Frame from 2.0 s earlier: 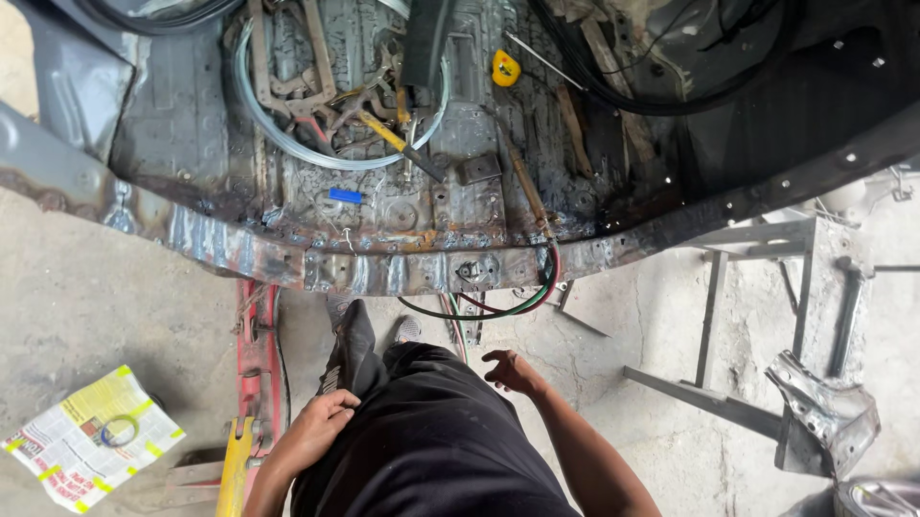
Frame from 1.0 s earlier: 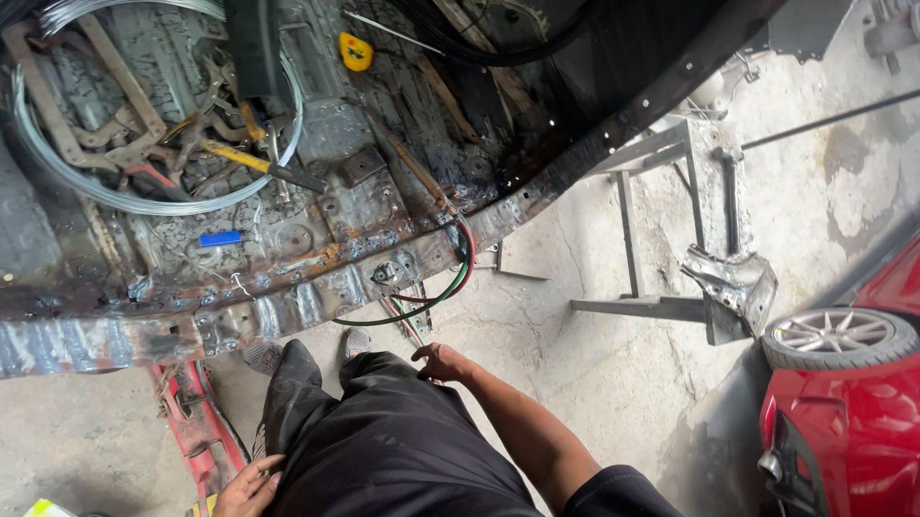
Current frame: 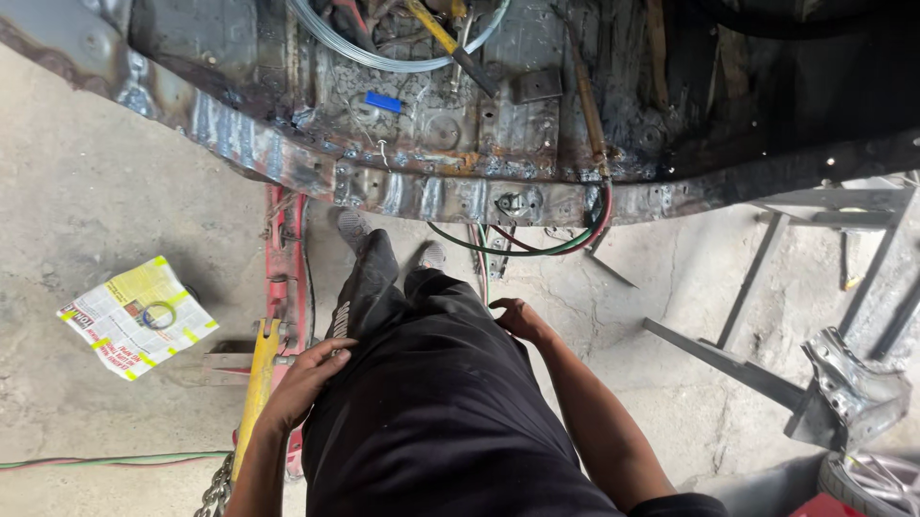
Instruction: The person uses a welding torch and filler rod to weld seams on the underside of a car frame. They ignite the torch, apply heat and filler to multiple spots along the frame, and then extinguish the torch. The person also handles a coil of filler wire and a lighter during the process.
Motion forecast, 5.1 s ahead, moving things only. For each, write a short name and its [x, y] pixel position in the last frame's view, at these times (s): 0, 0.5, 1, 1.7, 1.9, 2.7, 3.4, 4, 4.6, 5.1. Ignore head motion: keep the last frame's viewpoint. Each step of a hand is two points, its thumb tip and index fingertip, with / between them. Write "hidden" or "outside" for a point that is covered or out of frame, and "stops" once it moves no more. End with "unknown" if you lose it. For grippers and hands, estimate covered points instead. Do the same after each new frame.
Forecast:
brass welding torch with hoses: [586, 101] [586, 101] [586, 101] [586, 101] [586, 101] [586, 101] [596, 112] [603, 139] [699, 259] [643, 244]
blue lighter: [384, 102] [384, 102] [384, 102] [384, 102] [384, 102] [384, 102] [425, 173] [461, 234] [537, 268] [555, 304]
left hand: [348, 355]/[358, 345] [331, 382]/[339, 377] [339, 374]/[345, 370] [345, 345]/[350, 336] [336, 330]/[341, 315] [402, 195]/[400, 185] [406, 129]/[403, 115] [466, 246]/[458, 240] [541, 293]/[537, 290] [571, 336]/[563, 332]
right hand: [479, 315]/[474, 299] [485, 328]/[479, 307] [492, 331]/[485, 311] [504, 336]/[501, 314] [497, 333]/[493, 313] [504, 327]/[505, 311] [604, 163]/[639, 127] [598, 209]/[619, 191] [600, 323]/[627, 301] [560, 364]/[623, 324]

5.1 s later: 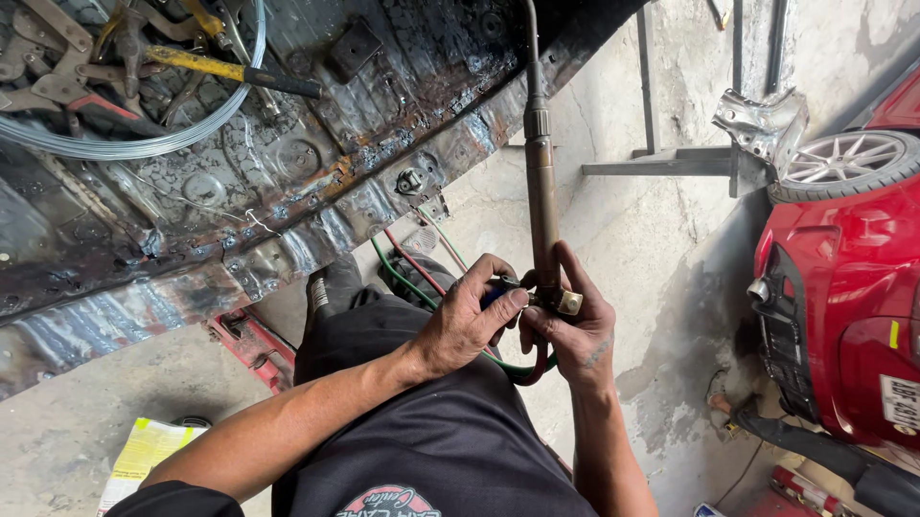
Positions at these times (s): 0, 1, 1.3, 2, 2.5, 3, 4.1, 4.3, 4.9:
brass welding torch with hoses: [539, 165] [550, 160] [553, 155] [505, 246] [487, 245] [481, 240] [583, 215] [578, 206] [562, 182]
blue lighter: [496, 294] [550, 282] [552, 276] [386, 169] [386, 169] [379, 154] [289, 234] [232, 214] [197, 175]
left hand: [525, 294]/[517, 287] [574, 281]/[568, 284] [577, 275]/[570, 281] [368, 149]/[382, 129] [366, 153]/[376, 139] [351, 129]/[382, 151] [299, 235]/[278, 221] [240, 218]/[214, 202] [214, 177]/[176, 160]
right hand: [531, 314]/[562, 245] [577, 297]/[592, 233] [583, 293]/[597, 230] [589, 352]/[574, 289] [589, 356]/[566, 295] [582, 350]/[563, 293] [616, 320]/[622, 265] [607, 318]/[613, 262] [600, 297]/[590, 298]

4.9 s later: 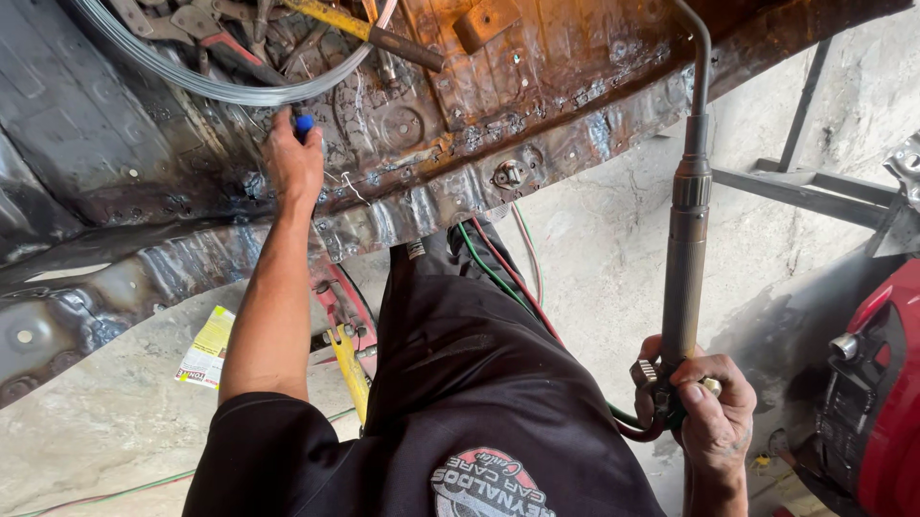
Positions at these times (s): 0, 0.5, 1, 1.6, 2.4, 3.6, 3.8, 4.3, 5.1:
brass welding torch with hoses: [689, 230] [676, 229] [673, 220] [710, 238] [681, 254] [666, 283] [679, 277] [662, 259] [623, 259]
blue lighter: [303, 126] [322, 131] stops
thin bent filler wire: [342, 181] [302, 162] [310, 197] [432, 238] [367, 203] [421, 196] [431, 200] [417, 212] [407, 204]
left hand: [318, 125]/[286, 101] [356, 175]/[344, 176] [351, 223]/[351, 223] [398, 274]/[400, 262] [346, 255]/[345, 252] [374, 232]/[378, 227] [376, 244]/[379, 240] [381, 251]/[382, 249] [370, 241]/[368, 237]
right hand: [694, 385]/[680, 379] [682, 380]/[689, 319] [683, 371]/[692, 302] [729, 374]/[730, 308] [701, 380]/[697, 318] [653, 415]/[670, 363] [674, 404]/[686, 353] [670, 384]/[678, 331] [603, 382]/[636, 329]

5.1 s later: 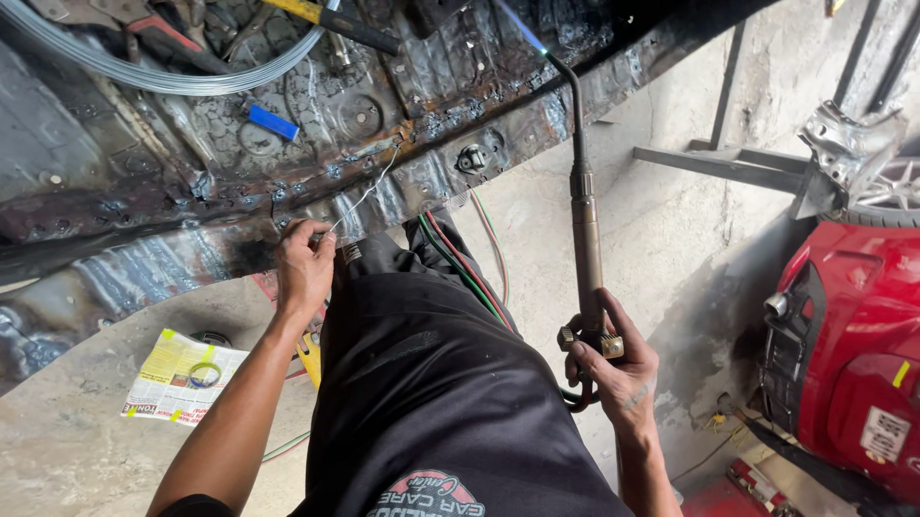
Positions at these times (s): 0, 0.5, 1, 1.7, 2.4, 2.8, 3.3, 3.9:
brass welding torch with hoses: [585, 227] [595, 237] [621, 236] [616, 204] [588, 202] [596, 206] [610, 199] [529, 175]
thin bent filler wire: [369, 190] [385, 176] [418, 166] [454, 166] [467, 146] [468, 143] [466, 154] [357, 204]
left hand: [332, 235]/[329, 230] [344, 219]/[341, 215] [378, 204]/[378, 202] [422, 213]/[420, 210] [426, 191]/[422, 187] [425, 193]/[420, 189] [439, 201]/[434, 201] [354, 241]/[352, 245]
right hand: [578, 346]/[603, 293] [579, 356]/[605, 307] [607, 350]/[630, 301] [624, 312]/[630, 266] [604, 314]/[611, 267] [614, 315]/[619, 267] [636, 307]/[643, 256] [599, 288]/[591, 227]

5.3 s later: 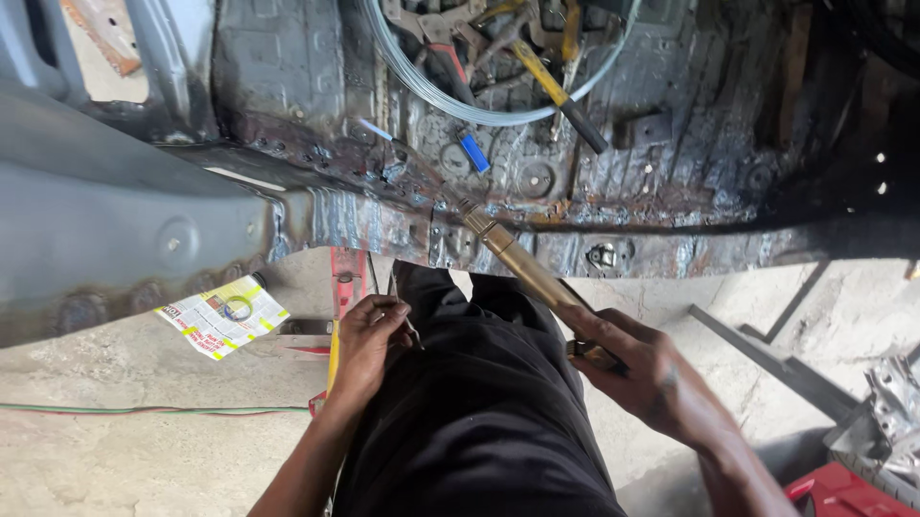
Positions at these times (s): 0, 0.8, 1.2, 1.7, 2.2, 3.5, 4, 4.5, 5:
brass welding torch with hoses: [509, 250] [339, 112] [323, 114] [326, 125] [323, 124] [328, 118] [322, 126] stops
thin bent filler wire: [392, 280] hidden hidden hidden hidden hidden hidden [391, 179] [390, 177]
left hand: [402, 307]/[403, 304] [400, 217]/[402, 217] [382, 198]/[386, 200] [372, 182]/[373, 183] [369, 181]/[376, 180] [369, 182]/[377, 182] [364, 177]/[372, 172] [366, 177]/[369, 167] [365, 177]/[370, 165]
right hand: [573, 360]/[559, 303] [439, 168]/[377, 115] [416, 160]/[357, 116] [411, 161]/[359, 125] [416, 162]/[367, 122] [406, 159]/[370, 119] [405, 160]/[363, 122] [402, 162]/[362, 124] [382, 157]/[364, 125]

